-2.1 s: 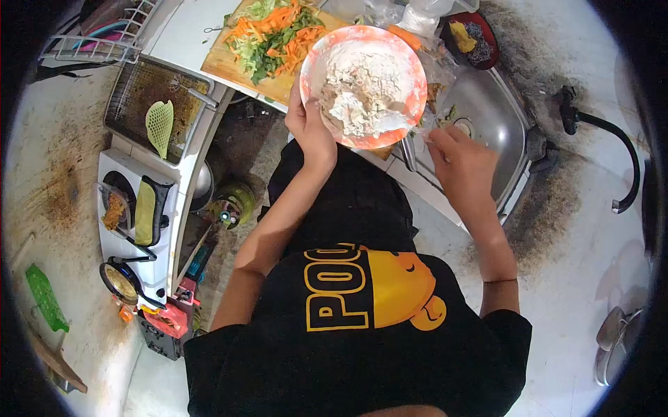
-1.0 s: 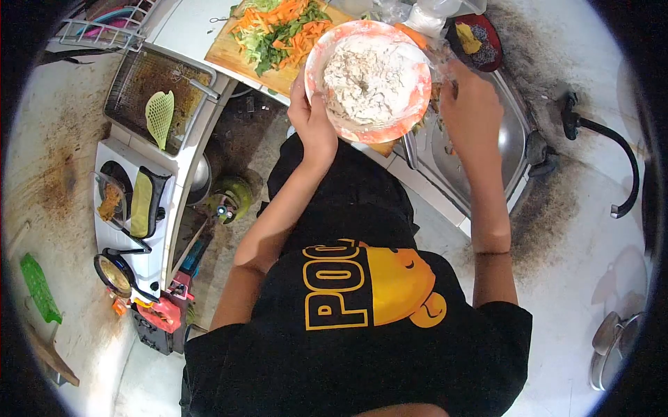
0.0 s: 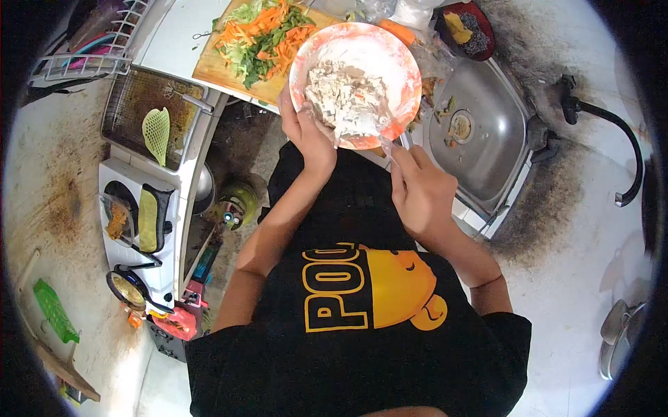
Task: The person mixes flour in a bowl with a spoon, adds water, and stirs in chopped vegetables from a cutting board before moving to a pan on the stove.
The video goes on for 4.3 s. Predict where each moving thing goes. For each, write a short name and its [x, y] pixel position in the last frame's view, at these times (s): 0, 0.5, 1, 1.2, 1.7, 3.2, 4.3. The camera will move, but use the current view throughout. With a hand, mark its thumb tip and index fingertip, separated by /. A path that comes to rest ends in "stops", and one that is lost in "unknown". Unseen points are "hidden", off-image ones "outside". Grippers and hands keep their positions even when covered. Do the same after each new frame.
metal spoon: [380, 136] [368, 117] [412, 66] [387, 40] [393, 90] [376, 70] [331, 75]
right hand: [397, 165]/[393, 152] [380, 139]/[375, 125] [439, 77]/[441, 65] [413, 39]/[413, 24] [432, 102]/[416, 92] [378, 52]/[382, 44] [339, 76]/[333, 66]

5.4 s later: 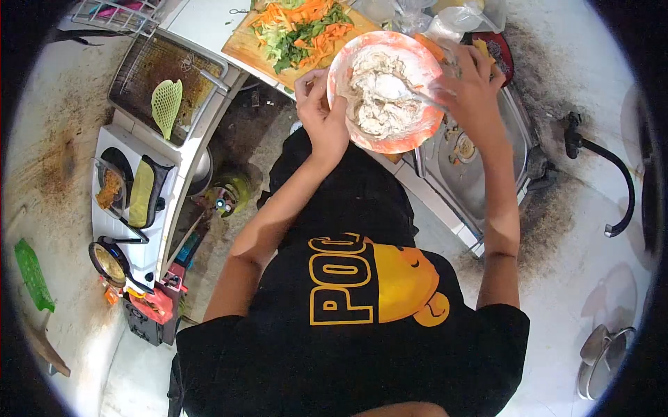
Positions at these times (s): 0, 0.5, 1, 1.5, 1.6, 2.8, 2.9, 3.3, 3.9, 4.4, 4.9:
metal spoon: [415, 95] [423, 102] [410, 111] [406, 103] [417, 106] [433, 100] [433, 102] [436, 93] [406, 105] [407, 97] [443, 86]
clear plastic cup: hidden [387, 8] outside outside outside [389, 60] [389, 61] [322, 27] [309, 57] stops
left hand: [339, 99]/[335, 69] [332, 18]/outside [392, 25]/outside [383, 6]/outside [373, 1]/outside [343, 66]/[385, 27] [339, 65]/[380, 25] [338, 61]/[317, 7] [338, 69]/[279, 44] stops
right hand: [444, 92]/[438, 82] [453, 124]/[451, 105] [429, 148]/[422, 125] [416, 130]/[414, 113] [435, 135]/[431, 120] [443, 123]/[440, 121] [446, 122]/[442, 119] [451, 104]/[450, 100] [415, 116]/[407, 103] [420, 105]/[409, 89] [462, 105]/[454, 85]

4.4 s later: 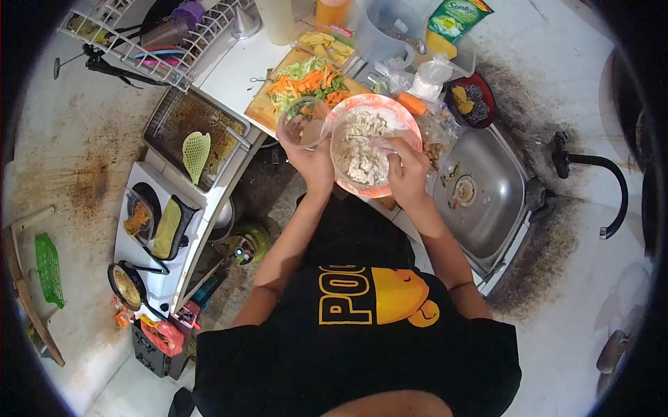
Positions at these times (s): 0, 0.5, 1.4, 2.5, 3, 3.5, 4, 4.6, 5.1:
metal spoon: [384, 149] [407, 135] [383, 186] [416, 143] [384, 155] [388, 136] [385, 154] [394, 157] [414, 133]
clear plastic cup: [306, 122] [305, 123] [305, 125] [375, 138] [335, 95] [225, 81] [228, 48] [238, 43] [253, 54]
left hand: [330, 130]/[286, 113] [329, 130]/[286, 113] [329, 131]/[287, 115] [351, 130]/[382, 117] [327, 105]/[346, 71] [241, 81]/[214, 72] [244, 56]/[221, 49] [252, 51]/[230, 44] [269, 106]/[255, 93]
right hand: [397, 154]/[384, 143] [425, 148]/[413, 133] [391, 202]/[385, 195] [436, 142]/[428, 141] [402, 158]/[395, 151] [408, 134]/[399, 126] [404, 160]/[393, 150] [418, 170]/[405, 159] [436, 147]/[425, 140]

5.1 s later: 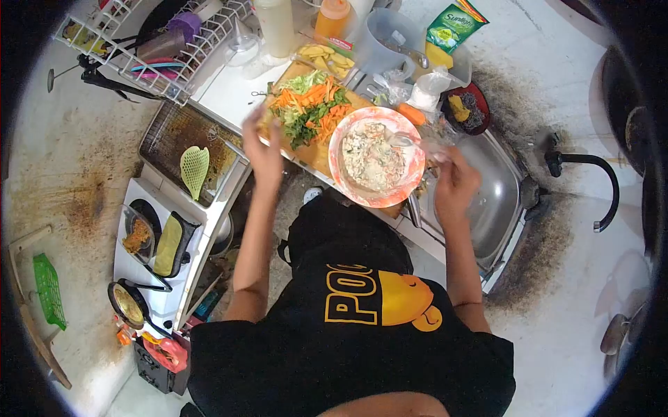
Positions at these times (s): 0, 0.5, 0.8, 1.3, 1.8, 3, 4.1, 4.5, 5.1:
orange and white bowl: [377, 156] [376, 156] [375, 157] [375, 157] [375, 157] [377, 158] [379, 159] [384, 159] [404, 165]
metal spoon: [420, 146] [397, 143] [401, 140] [410, 149] [413, 161] [400, 153] [409, 159] [431, 161] [511, 198]
left hand: [277, 122]/[260, 108] [334, 152]/[334, 137] [331, 152]/[334, 138] unknown
right hand: [440, 159]/[430, 152] [416, 150]/[415, 149] [420, 145]/[421, 144] [429, 152]/[425, 145] [428, 166]/[427, 160] [414, 153]/[418, 152] [426, 166]/[423, 158] [445, 171]/[442, 166] [511, 212]/[512, 209]

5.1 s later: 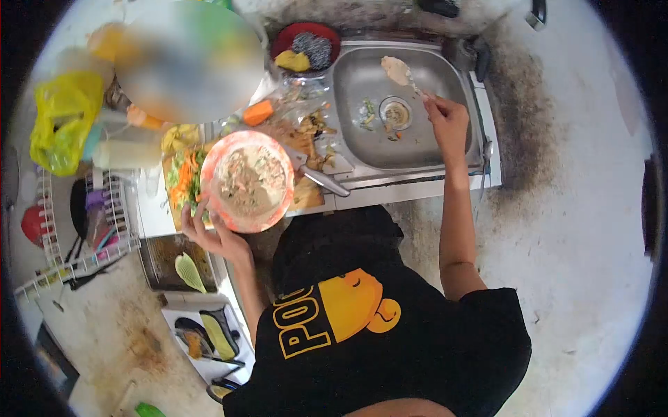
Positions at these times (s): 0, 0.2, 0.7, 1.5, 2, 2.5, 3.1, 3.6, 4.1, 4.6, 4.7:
metal spoon: [413, 85] [429, 84] [403, 76] [260, 193] [264, 186] [247, 158] [291, 176] [300, 175] [288, 183] stops
left hand: [212, 210]/[207, 200] [212, 206]/[207, 197] [205, 220]/[201, 206] [208, 216]/[208, 201] [211, 215]/[213, 201] [212, 214]/[212, 201] [211, 222]/[201, 216] [222, 227]/[213, 219] [256, 232]/[244, 212] [263, 227]/[256, 210] [263, 226]/[257, 210]
right hand: [426, 99]/[428, 93] [437, 98]/[440, 94] [417, 88]/[411, 83] [285, 190]/[267, 188] [280, 182]/[272, 178] [265, 151]/[260, 147] [310, 179]/[305, 173] [316, 179]/[312, 171] [307, 185]/[300, 179] stops

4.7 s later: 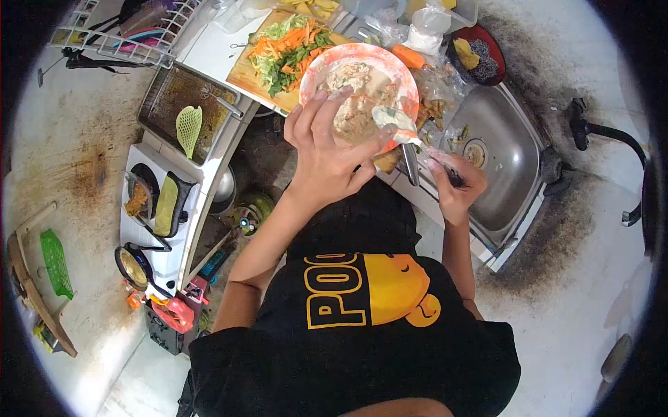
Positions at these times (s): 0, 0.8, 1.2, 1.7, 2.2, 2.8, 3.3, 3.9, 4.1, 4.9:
metal spoon: [420, 144] [421, 111] [383, 123] [389, 82] [398, 57] [383, 78] [407, 111] [395, 101] [395, 101] [377, 104]
left hand: [367, 156]/[383, 140] [271, 139]/[263, 134] [295, 131]/[281, 131] [303, 119]/[282, 112] [296, 122]/[283, 113] [294, 135]/[287, 122] [266, 129]/[262, 118] [269, 136]/[265, 124] [270, 136]/[265, 125] [282, 131]/[278, 118]
right hand: [431, 160]/[435, 151] [440, 133]/[437, 120] [395, 127]/[391, 118] [402, 84]/[401, 78] [419, 62]/[421, 55] [402, 85]/[409, 79] [418, 130]/[420, 121] [412, 106]/[414, 99] [411, 109]/[414, 100] [386, 101]/[390, 92]

